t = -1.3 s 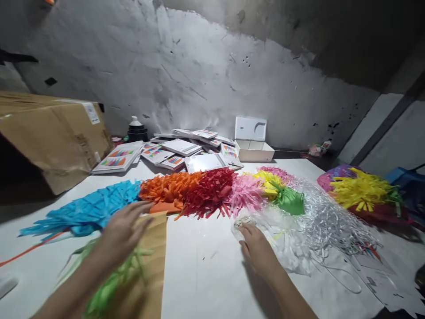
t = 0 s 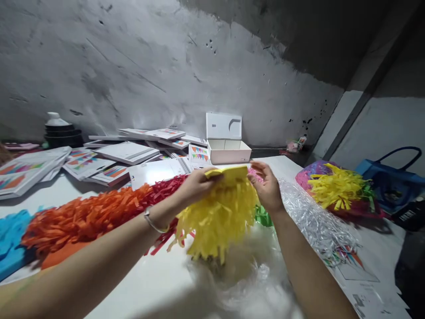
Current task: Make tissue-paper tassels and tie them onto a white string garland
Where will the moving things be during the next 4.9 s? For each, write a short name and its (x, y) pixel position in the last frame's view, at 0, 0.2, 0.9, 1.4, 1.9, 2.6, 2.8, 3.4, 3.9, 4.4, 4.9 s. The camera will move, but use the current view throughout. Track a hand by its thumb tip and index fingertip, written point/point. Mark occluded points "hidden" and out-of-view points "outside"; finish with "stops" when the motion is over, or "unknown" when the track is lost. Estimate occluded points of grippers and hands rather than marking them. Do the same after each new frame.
stack of yellow fringed tissue paper: (219, 208) (163, 223) outside outside outside outside outside outside outside outside outside
left hand: (229, 182)/(228, 182) (144, 187)/(150, 186) outside/(123, 295) outside outside outside outside outside outside outside outside
right hand: (249, 177)/(247, 170) (227, 225)/(225, 230) (176, 286)/(172, 292) outside outside outside outside outside outside outside outside

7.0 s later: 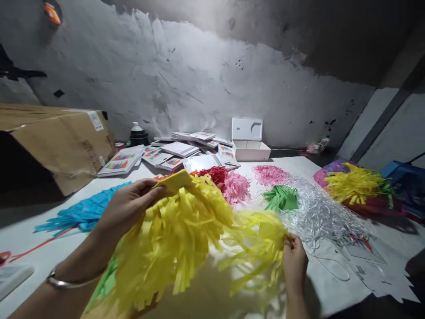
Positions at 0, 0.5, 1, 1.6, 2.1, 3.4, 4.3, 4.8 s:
stack of yellow fringed tissue paper: (171, 229) (249, 150) (257, 182) stops
yellow fringed tissue sheet: (259, 248) (243, 236) (244, 240) (222, 254) (177, 309) (192, 278) (204, 285) (203, 284)
left hand: (171, 189)/(167, 188) (243, 145)/(244, 144) (262, 207)/(266, 195) (207, 262)/(219, 244) (199, 278)/(200, 282) outside/(201, 309) (198, 311)/(201, 306) (192, 314)/(201, 300)
right hand: (286, 237)/(284, 235) (271, 250)/(261, 239) (271, 250)/(262, 241) (256, 249)/(245, 239) (231, 300)/(213, 292) (203, 317)/(205, 293) (226, 277)/(225, 263) (230, 286)/(219, 270)

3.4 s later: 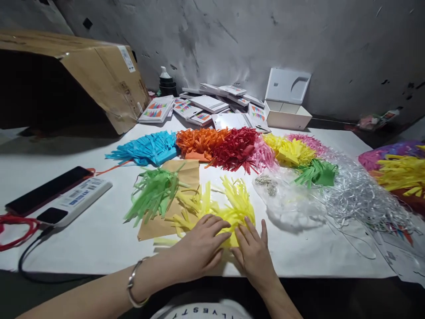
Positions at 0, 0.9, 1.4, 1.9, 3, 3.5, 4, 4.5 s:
yellow fringed tissue sheet: (222, 217) (230, 224) stops
left hand: (222, 248)/(231, 240) (226, 239)/(228, 237) (222, 239)/(229, 233) (216, 230)/(222, 228) (224, 234)/(227, 243) (221, 236)/(224, 244) stops
right hand: (231, 244)/(233, 230) (248, 223)/(248, 213) (259, 232)/(250, 218) (250, 221)/(253, 208) (250, 224)/(238, 212) (297, 208)/(293, 205) (263, 182)/(267, 179) (251, 243)/(242, 225)

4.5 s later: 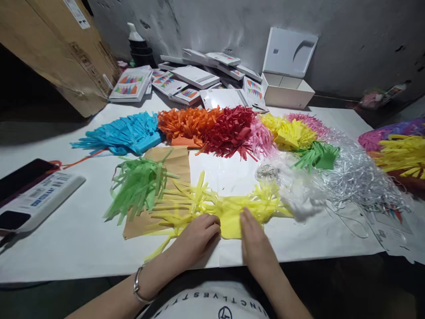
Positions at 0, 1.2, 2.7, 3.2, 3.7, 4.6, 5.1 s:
left hand: (218, 231)/(220, 238) (224, 237)/(220, 233) unknown
right hand: (248, 233)/(239, 216) (242, 233)/(242, 237) (257, 228)/(247, 221) (289, 229)/(286, 219) (241, 220)/(235, 221) (246, 203)/(243, 201) (235, 214)/(233, 214)

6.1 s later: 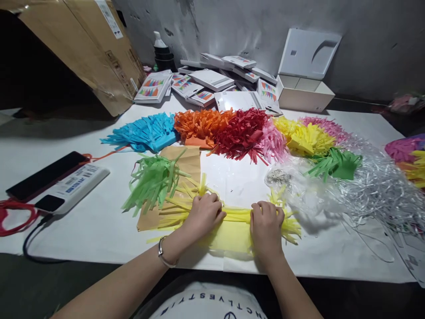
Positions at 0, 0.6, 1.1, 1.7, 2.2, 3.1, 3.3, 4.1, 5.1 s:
yellow fringed tissue sheet: (237, 214) (232, 216) (236, 216) (233, 215) (235, 217) (238, 215) (235, 214) (367, 231) (241, 272)
left hand: (223, 210)/(219, 216) (224, 216)/(225, 223) (223, 214)/(223, 218) (227, 217)/(227, 221) (225, 217)/(226, 223) (230, 217)/(228, 221) (230, 212)/(228, 216) (225, 216)/(228, 213) (266, 248)/(263, 249)
right hand: (253, 212)/(248, 213) (242, 222)/(240, 229) (250, 216)/(248, 220) (239, 219)/(237, 227) (246, 223)/(243, 228) (244, 224)/(241, 228) (241, 218)/(239, 225) (381, 242)/(379, 244) (261, 256)/(262, 240)

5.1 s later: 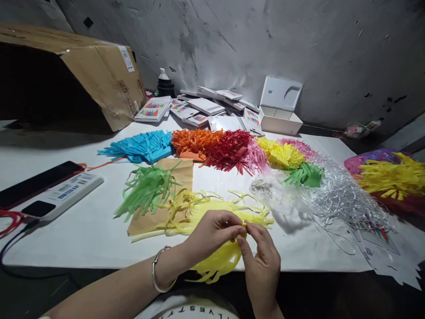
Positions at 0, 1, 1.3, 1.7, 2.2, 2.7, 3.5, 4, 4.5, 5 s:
yellow fringed tissue sheet: (226, 251) (232, 245) (231, 244) (229, 248) (230, 250) (248, 241) (267, 227) (268, 227) (268, 227) (276, 221)
white garland string: hidden hidden hidden hidden hidden hidden (278, 194) (280, 197) (283, 201) (279, 192)
left hand: (245, 230)/(244, 234) (241, 226)/(240, 229) (239, 229)/(239, 234) (239, 232)/(238, 237) (242, 233)/(242, 239) (256, 191)/(252, 198) (271, 190)/(272, 193) (276, 193)/(276, 196) (279, 201)/(278, 203) (281, 187)/(277, 190)
right hand: (242, 238)/(243, 225) (244, 243)/(246, 238) (245, 241)/(243, 242) (243, 242)/(241, 246) (242, 239)/(237, 230) (275, 226)/(267, 233) (283, 206)/(279, 210) (284, 207)/(280, 210) (285, 209)/(279, 210) (290, 199)/(285, 201)

